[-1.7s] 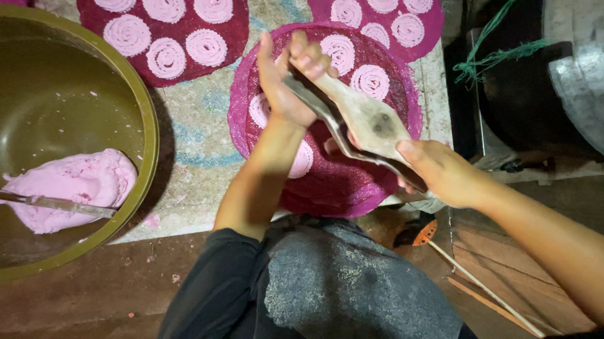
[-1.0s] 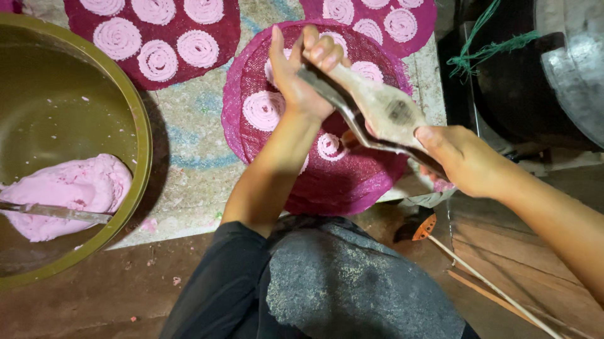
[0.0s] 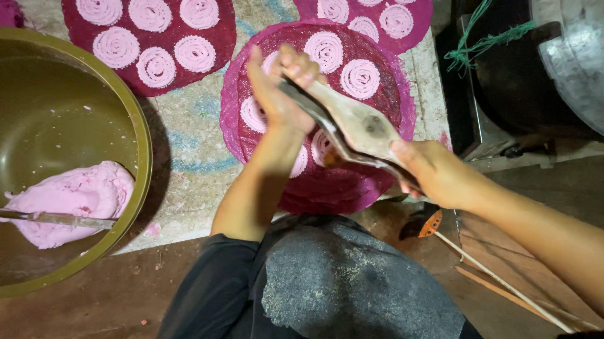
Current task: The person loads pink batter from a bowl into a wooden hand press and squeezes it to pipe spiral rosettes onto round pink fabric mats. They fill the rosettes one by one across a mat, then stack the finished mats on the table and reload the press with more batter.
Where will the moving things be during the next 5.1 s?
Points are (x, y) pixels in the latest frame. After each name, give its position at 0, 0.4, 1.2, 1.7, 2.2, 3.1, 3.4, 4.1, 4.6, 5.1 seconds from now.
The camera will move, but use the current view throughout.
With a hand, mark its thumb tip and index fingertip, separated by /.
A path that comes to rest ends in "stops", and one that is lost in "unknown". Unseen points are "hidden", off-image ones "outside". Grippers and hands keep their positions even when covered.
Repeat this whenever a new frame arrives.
wooden hand press: (357, 127) (390, 113) (406, 106) (400, 113) (398, 98) (430, 99) (431, 104) (464, 100) (217, 143) (84, 320)
left hand: (254, 50)/(284, 71) (307, 30)/(349, 33) (327, 129)/(325, 124) (339, 27)/(356, 46) (321, 16)/(343, 45) (347, 23)/(394, 38) (378, 117)/(380, 109) (224, 105)/(234, 93) (144, 241)/(82, 194) (95, 319)/(100, 275)
right hand: (397, 143)/(406, 184) (427, 135)/(424, 167) (444, 139)/(420, 150) (436, 132)/(433, 169) (429, 116)/(428, 133) (470, 123)/(467, 155) (464, 130)/(447, 153) (493, 142)/(437, 139) (263, 181)/(262, 163) (82, 330)/(125, 277)

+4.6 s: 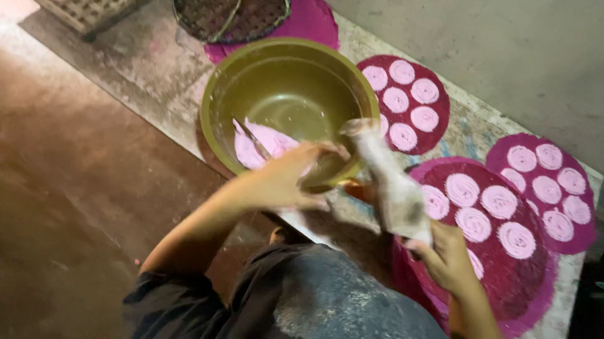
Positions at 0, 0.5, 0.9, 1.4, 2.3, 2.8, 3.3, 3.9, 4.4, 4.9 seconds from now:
wooden hand press: (394, 193) (268, 219) (268, 159) (264, 103) (225, 96) (226, 95) (244, 99) (248, 102) (241, 82) (255, 73)
metal knife: (257, 143) (257, 143) (257, 143) (257, 143) (265, 144) (271, 132) (307, 132) (297, 106) (290, 95) (299, 96)
left hand: (319, 208)/(335, 156) (262, 224)/(289, 203) (218, 150)/(240, 148) (266, 129)/(267, 114) (240, 108)/(230, 94) (241, 104)/(227, 88) (251, 113)/(234, 72) (263, 118)/(258, 88) (259, 101)/(257, 80) (270, 98)/(257, 69)
right hand: (409, 242)/(408, 230) (304, 223)/(318, 218) (353, 184)/(361, 159) (294, 142)/(297, 91) (279, 155)/(281, 149) (288, 140)/(291, 143) (333, 139)/(323, 143) (340, 126)/(335, 118) (319, 124)/(314, 102) (314, 129)/(312, 109)

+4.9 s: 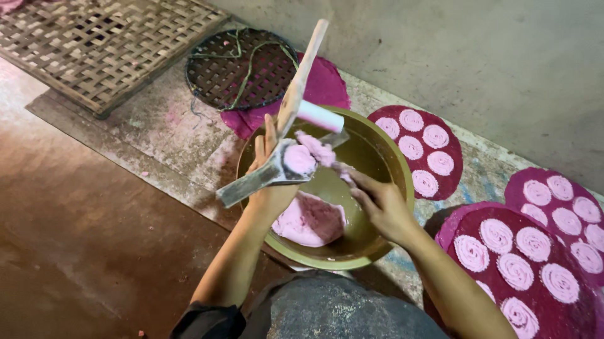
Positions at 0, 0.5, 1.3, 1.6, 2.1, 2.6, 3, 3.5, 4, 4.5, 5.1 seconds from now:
wooden hand press: (288, 146) (314, 174) (298, 178) (276, 157) (266, 135) (385, 201) (460, 305) outside outside outside outside
metal knife: (335, 165) (344, 184) (332, 197) (302, 180) (306, 188) (302, 222) stops
left hand: (304, 168)/(290, 142) (320, 194)/(306, 147) (300, 192)/(305, 167) (284, 171)/(266, 138) (269, 158)/(243, 121) (354, 240)/(362, 227) (453, 323)/(463, 292) outside outside (568, 241)/(580, 246) (587, 232)/(603, 247)
right hand: (352, 195)/(347, 174) (355, 189)/(355, 191) (355, 208)/(350, 197) (324, 204)/(311, 170) (326, 208)/(318, 193) (443, 187)/(388, 143) outside outside outside outside outside

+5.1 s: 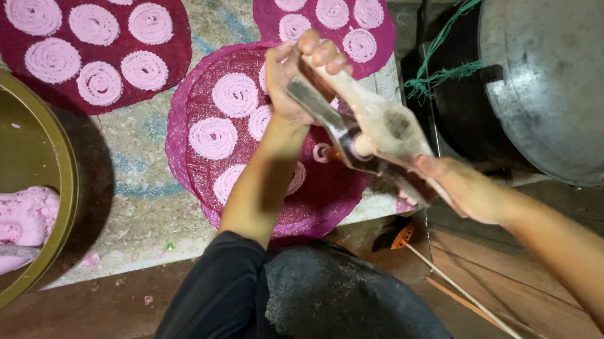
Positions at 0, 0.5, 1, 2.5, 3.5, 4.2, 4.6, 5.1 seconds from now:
wooden hand press: (376, 137) (373, 136) (363, 139) (499, 172) (495, 207) (490, 213) (443, 208) (440, 203)
left hand: (286, 42)/(301, 55) (282, 44)/(301, 56) (274, 43)/(295, 58) (337, 113)/(341, 107) (289, 147)/(298, 137) (240, 141)/(250, 121) (213, 179)/(208, 172) (238, 197)/(232, 191)
right hand: (423, 161)/(412, 196) (421, 160)/(410, 191) (403, 156)/(393, 197) (501, 209)/(447, 167) (482, 245)/(419, 206) (477, 247)/(426, 203) (442, 233)/(408, 194) (435, 221)/(407, 188)

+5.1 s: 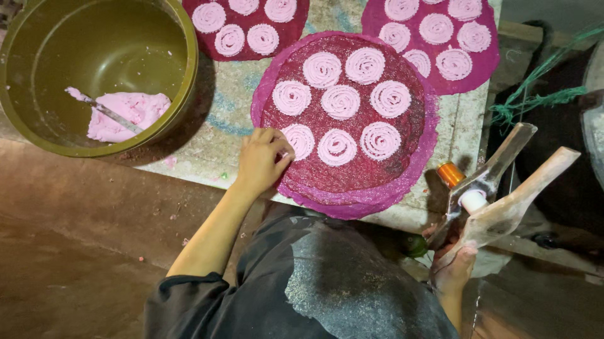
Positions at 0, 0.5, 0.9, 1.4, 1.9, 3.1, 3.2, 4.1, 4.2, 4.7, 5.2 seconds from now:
wooden hand press: (479, 205) (463, 186) (443, 183) (434, 166) (434, 166) (449, 189) (451, 190) (307, 137) (315, 138) (307, 119) (313, 106)
dark red round mesh mat with rosettes: (342, 113) (342, 113) (342, 113) (341, 118) (337, 103) outside (263, 19) stops
left hand: (291, 159)/(289, 152) (280, 145)/(278, 131) (273, 120)/(266, 108) (281, 122)/(282, 107) (279, 67)/(288, 56) outside outside (252, 53)/(326, 41) (263, 63)/(295, 58) (269, 57)/(276, 67) (265, 40)/(278, 53)
right hand: (476, 254)/(457, 216) (443, 221)/(471, 217) (427, 211)/(471, 206) (414, 112)/(428, 112) (430, 82)/(428, 68) (434, 198)/(508, 189) (429, 203)/(497, 197) (374, 185)/(351, 198) (381, 183)/(364, 201) (365, 160)/(369, 194) (381, 152)/(383, 186)

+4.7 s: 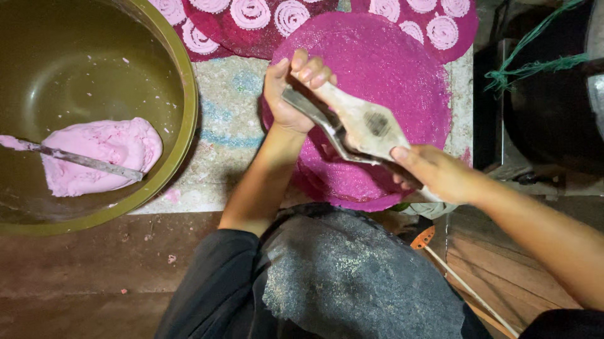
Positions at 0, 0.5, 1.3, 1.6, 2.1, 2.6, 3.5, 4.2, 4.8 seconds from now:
wooden hand press: (362, 130) (382, 119) (363, 126) (379, 106) (395, 118) (404, 113) (449, 114) (362, 84) (339, 59)
left hand: (280, 56)/(293, 68) (281, 39)/(302, 54) (257, 39)/(285, 58) (276, 17)/(303, 36) (299, 30)/(324, 49) (349, 121)/(361, 102) (317, 126)/(319, 112) outside/(292, 18) outside/(262, 12)
right hand: (397, 151)/(397, 180) (419, 142)/(417, 172) (404, 153)/(404, 188) (414, 129)/(412, 160) (429, 142)/(432, 178) (437, 145)/(424, 167) (478, 156)/(433, 146) (395, 105)/(392, 140) (374, 85)/(370, 104)

